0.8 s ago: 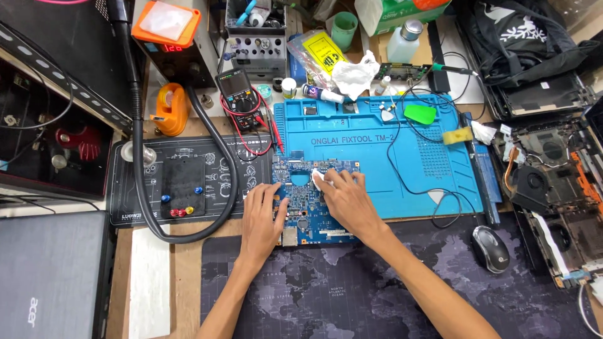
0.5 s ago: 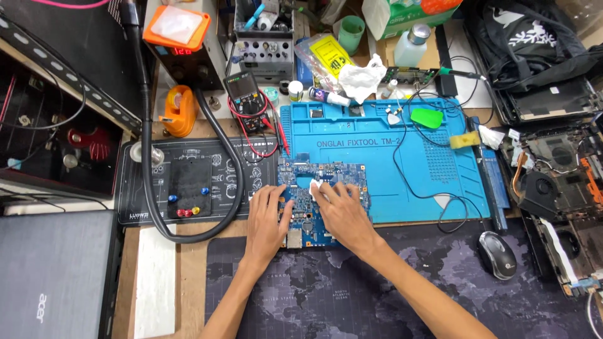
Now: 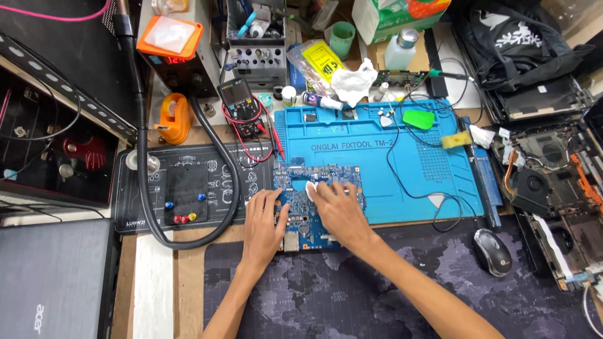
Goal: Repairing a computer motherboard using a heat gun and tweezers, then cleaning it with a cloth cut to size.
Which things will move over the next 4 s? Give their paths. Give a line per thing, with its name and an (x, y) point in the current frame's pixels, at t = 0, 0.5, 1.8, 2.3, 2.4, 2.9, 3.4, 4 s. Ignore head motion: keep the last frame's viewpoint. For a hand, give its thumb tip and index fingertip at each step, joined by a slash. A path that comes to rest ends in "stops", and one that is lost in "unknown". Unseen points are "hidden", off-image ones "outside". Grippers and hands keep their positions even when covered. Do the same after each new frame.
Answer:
small white cleaning cloth: (311, 190) (313, 200) (327, 180) (330, 184) (329, 183) (324, 179) (345, 176) (348, 182)
right hand: (321, 201)/(309, 191) (326, 208)/(315, 206) (311, 197)/(315, 182) (309, 203)/(316, 188) (315, 199)/(320, 189) (309, 197)/(312, 183) (334, 190)/(336, 181) (340, 196)/(340, 185)

